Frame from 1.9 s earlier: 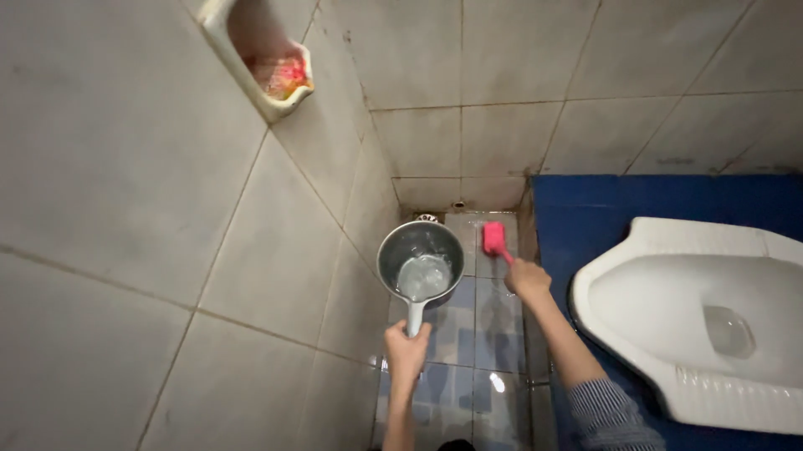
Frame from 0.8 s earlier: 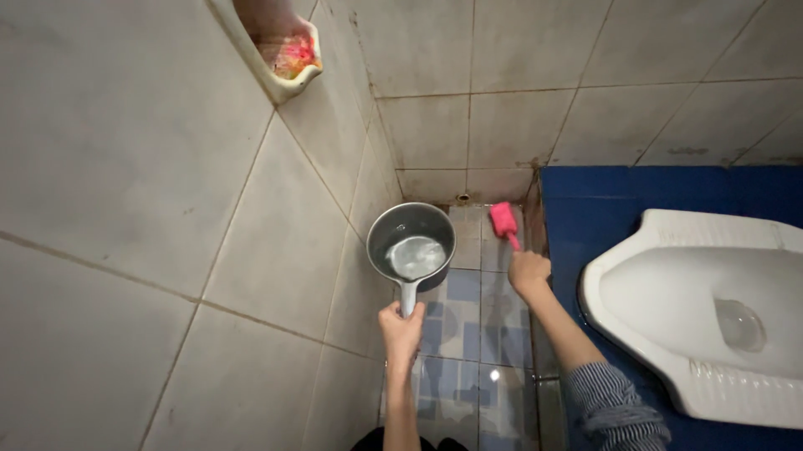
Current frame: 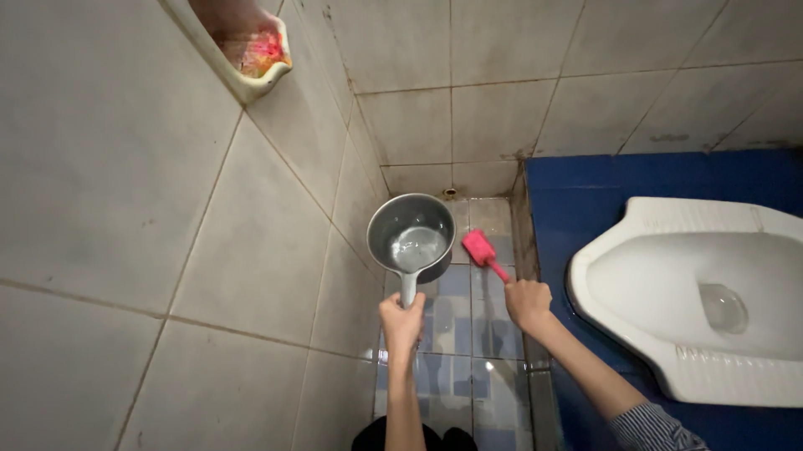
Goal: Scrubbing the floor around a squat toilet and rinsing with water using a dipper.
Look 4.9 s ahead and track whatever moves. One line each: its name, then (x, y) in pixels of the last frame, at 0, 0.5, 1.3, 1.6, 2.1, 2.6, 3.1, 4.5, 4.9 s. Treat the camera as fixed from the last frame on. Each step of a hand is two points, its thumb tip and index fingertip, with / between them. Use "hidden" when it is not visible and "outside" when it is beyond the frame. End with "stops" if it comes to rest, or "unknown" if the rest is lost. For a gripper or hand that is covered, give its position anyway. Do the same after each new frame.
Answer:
grey plastic water dipper: (410, 242) (410, 242) (411, 244) (414, 243) (411, 235) (409, 236) (401, 238) (397, 234) (396, 233)
pink long-handled scrub brush: (486, 256) (495, 250) (485, 220) (489, 263) (486, 248) (466, 261) (461, 263) (442, 249) (435, 257)
left hand: (422, 294)/(418, 309) (422, 292)/(419, 306) (421, 292)/(418, 307) (422, 290)/(417, 306) (419, 290)/(416, 304) (415, 290)/(411, 306) (408, 292)/(404, 308) stops
right hand: (514, 287)/(515, 290) (516, 279)/(517, 281) (501, 244)/(505, 250) (512, 297)/(513, 300) (507, 277)/(510, 283) (485, 286)/(486, 290) (484, 292)/(484, 290) (449, 268)/(451, 269) (439, 274)/(441, 275)

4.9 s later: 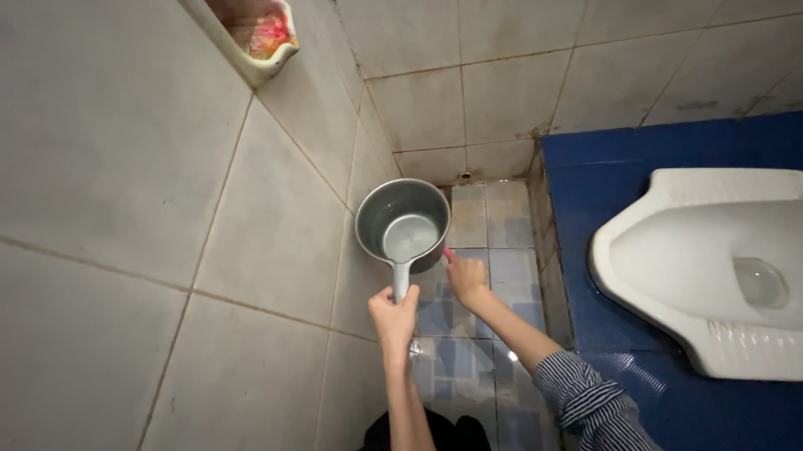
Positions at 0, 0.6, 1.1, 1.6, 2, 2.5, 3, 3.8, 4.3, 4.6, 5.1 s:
grey plastic water dipper: (403, 229) (400, 235) (407, 235) (407, 233) (408, 235) (409, 239) (404, 238) (404, 239) (393, 243) stops
pink long-handled scrub brush: (448, 254) (491, 239) (491, 236) (495, 240) (510, 230) (515, 245) (504, 247) (513, 253) (502, 236) (503, 218) (450, 223)
right hand: (452, 271)/(454, 272) (510, 278)/(512, 283) (506, 278)/(507, 280) (512, 282)/(514, 287) (523, 274)/(524, 278) (521, 293)/(521, 295) (509, 292)/(512, 297) (513, 294)/(518, 297) (520, 267)/(523, 270) (516, 243)/(518, 244) (481, 249)/(484, 250)

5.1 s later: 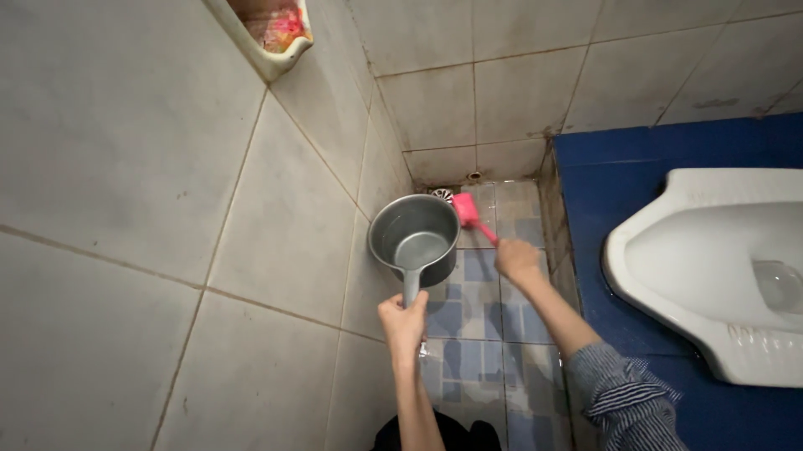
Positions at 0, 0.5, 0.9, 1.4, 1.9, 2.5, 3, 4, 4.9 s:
grey plastic water dipper: (414, 243) (414, 243) (418, 242) (420, 240) (409, 240) (408, 241) (407, 240) (430, 247) (427, 251)
pink long-handled scrub brush: (473, 219) (470, 215) (519, 210) (518, 216) (482, 239) (454, 270) (455, 265) (534, 257) (531, 253)
right hand: (504, 248)/(506, 250) (502, 241)/(502, 240) (536, 245)/(538, 248) (537, 253)/(541, 256) (510, 271)/(517, 278) (464, 287)/(467, 290) (463, 290)/(465, 295) (550, 297)/(551, 303) (548, 292)/(551, 298)

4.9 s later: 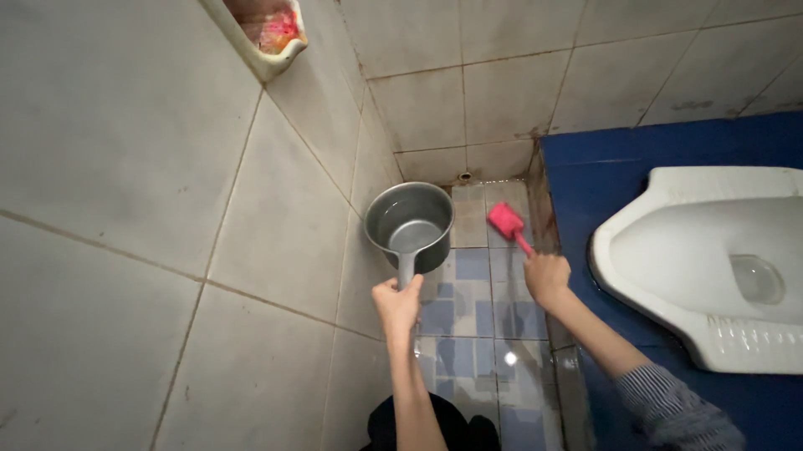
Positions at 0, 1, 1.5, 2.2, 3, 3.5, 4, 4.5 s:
grey plastic water dipper: (409, 231) (403, 268) (392, 316) (349, 343) (411, 256) (419, 232) (415, 240) (422, 248)
pink long-handled scrub brush: (513, 231) (500, 281) (478, 346) (428, 339) (509, 247) (509, 240) (493, 259) (480, 246)
left hand: (418, 275)/(414, 292) (406, 295)/(404, 323) (397, 350)/(377, 367) (366, 386)/(346, 397) (412, 310)/(404, 327) (427, 289)/(421, 300) (427, 289)/(420, 303) (431, 302)/(417, 314)
right hand: (532, 266)/(535, 273) (534, 323)/(537, 319) (508, 379)/(519, 377) (480, 420)/(479, 390) (527, 297)/(540, 310) (523, 290)/(533, 285) (515, 309)/(523, 313) (509, 289)/(510, 289)

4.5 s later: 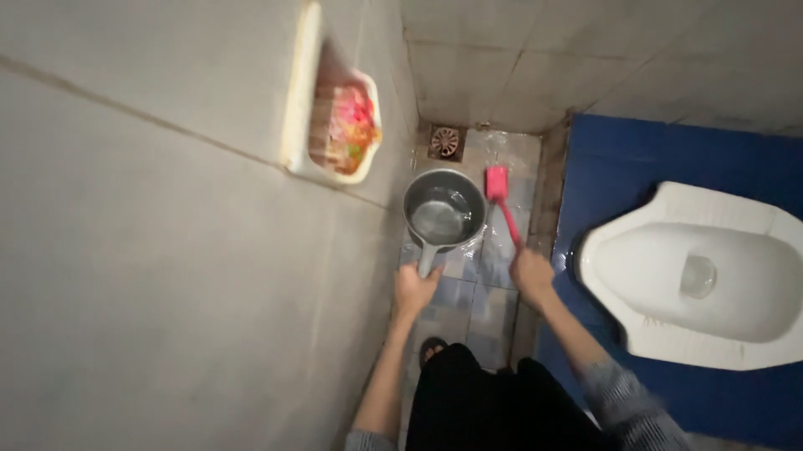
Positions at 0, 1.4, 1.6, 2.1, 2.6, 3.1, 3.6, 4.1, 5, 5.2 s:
grey plastic water dipper: (443, 215) (417, 230) (418, 229) (417, 234) (424, 232) (420, 229) (421, 227) (421, 219) stops
pink long-handled scrub brush: (502, 203) (470, 189) (462, 170) (435, 178) (498, 185) (498, 193) (514, 174) (518, 191) (488, 241) (488, 248)
left hand: (443, 267)/(430, 273) (427, 289)/(420, 293) (426, 289)/(419, 295) (429, 296)/(420, 303) (431, 295)/(423, 303) (426, 290)/(419, 298) (424, 286)/(417, 291) (421, 284)/(415, 292) (421, 277)/(412, 285) (417, 279)/(410, 287)
right hand: (520, 249)/(521, 247) (492, 238)/(495, 245) (480, 221)/(483, 225) (459, 239)/(462, 241) (508, 249)/(511, 245) (515, 253)/(515, 237) (526, 231)/(527, 239) (532, 243)/(534, 253) (491, 309)/(494, 301) (484, 317)/(496, 299)

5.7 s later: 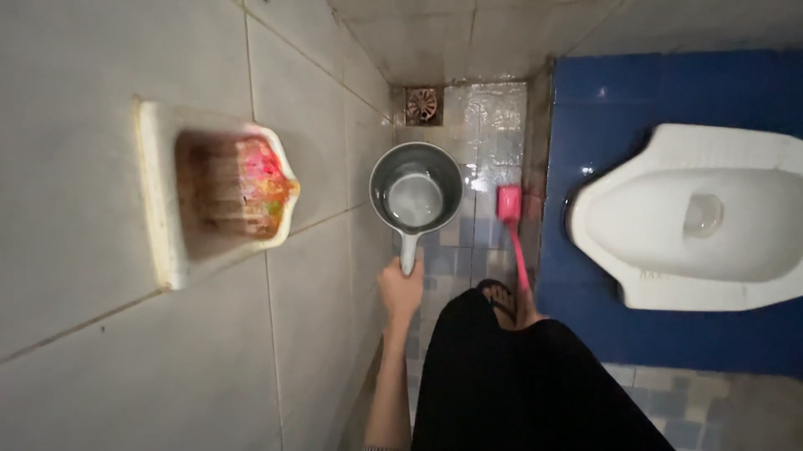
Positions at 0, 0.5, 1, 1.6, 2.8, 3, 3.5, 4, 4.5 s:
grey plastic water dipper: (415, 194) (425, 190) (425, 198) (424, 202) (430, 208) (436, 210) (417, 211) (409, 213) (405, 213)
pink long-handled scrub brush: (512, 228) (515, 173) (490, 202) (491, 230) (488, 230) (500, 185) (471, 193) (456, 146) (449, 121)
left hand: (417, 259)/(410, 268) (421, 258)/(413, 265) (419, 264)/(409, 271) (419, 266)/(411, 272) (416, 280)/(404, 285) (419, 282)/(407, 287) (406, 282)/(395, 286) (401, 283)/(392, 289) (397, 287)/(390, 292)
right hand: (522, 278)/(527, 263) (530, 249)/(534, 233) (501, 268)/(507, 254) (501, 298)/(507, 275) (498, 305)/(502, 279) (503, 254)/(508, 236) (484, 263)/(488, 239) (473, 212)/(474, 193) (458, 184)/(462, 159)

